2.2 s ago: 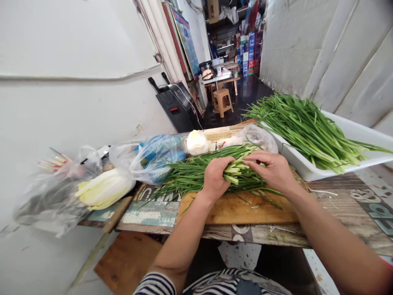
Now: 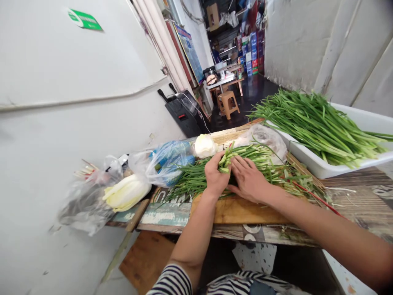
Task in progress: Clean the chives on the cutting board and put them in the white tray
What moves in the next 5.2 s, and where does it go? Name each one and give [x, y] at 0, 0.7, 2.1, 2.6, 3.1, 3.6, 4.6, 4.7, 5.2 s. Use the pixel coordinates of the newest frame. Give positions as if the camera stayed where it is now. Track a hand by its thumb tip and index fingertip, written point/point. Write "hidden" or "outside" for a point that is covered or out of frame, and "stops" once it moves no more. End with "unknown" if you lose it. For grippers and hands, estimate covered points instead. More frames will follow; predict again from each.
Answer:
bunch of green chives: [218, 166] [170, 111] [325, 132] [333, 132] hidden hidden hidden hidden hidden
left hand: [231, 158]/[229, 154] [134, 66]/[135, 74] [339, 153]/[376, 129] [317, 146]/[355, 113] [242, 150]/[246, 141] [268, 178]/[267, 177] [273, 197]/[274, 199] [273, 197]/[274, 199] [272, 192]/[273, 196]

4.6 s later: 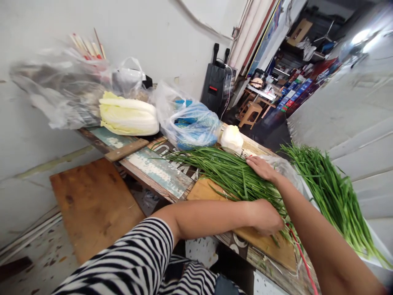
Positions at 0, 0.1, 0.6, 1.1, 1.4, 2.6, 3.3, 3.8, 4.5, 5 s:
right hand: [247, 160]/[246, 161] [247, 159]/[245, 163] [249, 167]/[253, 171] [248, 174]/[248, 167] [284, 183]/[277, 178] [296, 191]/[290, 187] [299, 193]/[292, 196] [281, 197]/[276, 196] [291, 195]/[286, 188] [295, 193]/[288, 194]

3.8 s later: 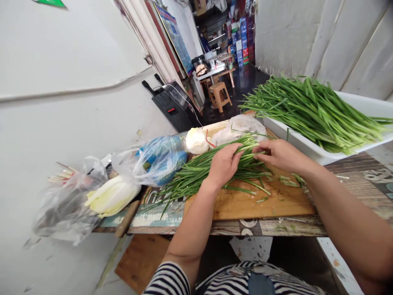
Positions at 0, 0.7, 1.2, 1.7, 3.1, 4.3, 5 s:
left hand: [242, 151]/[245, 147] [242, 150]/[241, 156] [242, 150]/[241, 155] [245, 152]/[244, 149] [246, 154]/[243, 154] [249, 161]/[248, 158] [249, 164]/[250, 156]
right hand: [255, 156]/[253, 157] [249, 152]/[248, 146] [248, 148]/[253, 150] [253, 141]/[264, 153] [262, 162]/[262, 162] [258, 158]/[258, 161] [284, 128]/[282, 131]

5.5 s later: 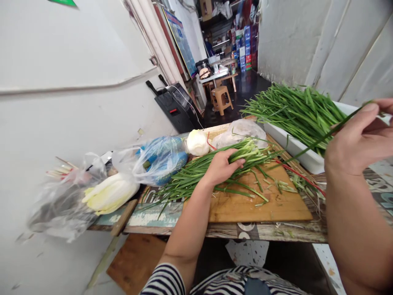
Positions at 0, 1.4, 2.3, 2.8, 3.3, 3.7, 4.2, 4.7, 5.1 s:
bunch of green chives: [216, 166] [217, 168] [217, 166] [185, 126] [127, 48] [211, 169] [206, 168] [207, 168] [213, 172]
left hand: [245, 160]/[242, 164] [248, 165]/[245, 163] [244, 158]/[245, 154] [196, 117]/[197, 122] [171, 60]/[116, 26] [240, 161]/[243, 156] [227, 158]/[232, 148] [227, 160]/[233, 150] [239, 166]/[247, 157]
right hand: [277, 140]/[272, 129] [253, 157]/[255, 161] [258, 143]/[261, 151] [249, 169]/[251, 170] [254, 161]/[256, 163] [252, 155]/[252, 157] [266, 154]/[262, 154] [261, 147]/[270, 154] [247, 150]/[252, 151]

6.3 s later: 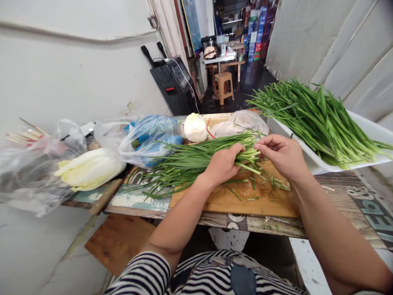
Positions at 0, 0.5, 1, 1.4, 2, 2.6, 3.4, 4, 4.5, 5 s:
bunch of green chives: [212, 161] [201, 156] [207, 161] [206, 160] [207, 161] [205, 160] [198, 157] [200, 157] [202, 159] [206, 159]
left hand: [244, 160]/[245, 152] [230, 142]/[232, 139] [240, 155]/[242, 151] [242, 156]/[242, 154] [243, 160]/[244, 159] [242, 158]/[241, 157] [230, 141]/[230, 138] [231, 142]/[232, 138] [234, 149]/[235, 144] [239, 154]/[241, 150]
right hand: [252, 145]/[257, 147] [260, 158]/[258, 160] [251, 151]/[251, 153] [250, 151]/[248, 150] [253, 159]/[252, 162] [254, 154]/[253, 160] [257, 161]/[242, 163] [255, 152]/[251, 152] [257, 149]/[254, 148] [250, 153]/[247, 153]

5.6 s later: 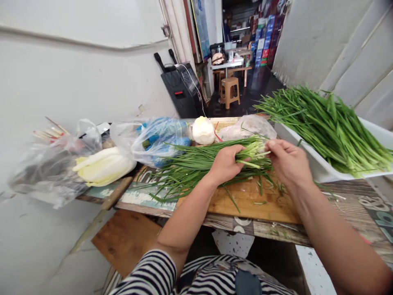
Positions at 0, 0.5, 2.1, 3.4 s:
bunch of green chives: [214, 161] [212, 160] hidden [202, 155]
left hand: [248, 158]/[247, 157] [244, 151]/[244, 150] unknown
right hand: [268, 143]/[266, 146] [252, 160]/[249, 157] [269, 150]/[261, 152] [274, 161]/[275, 165]

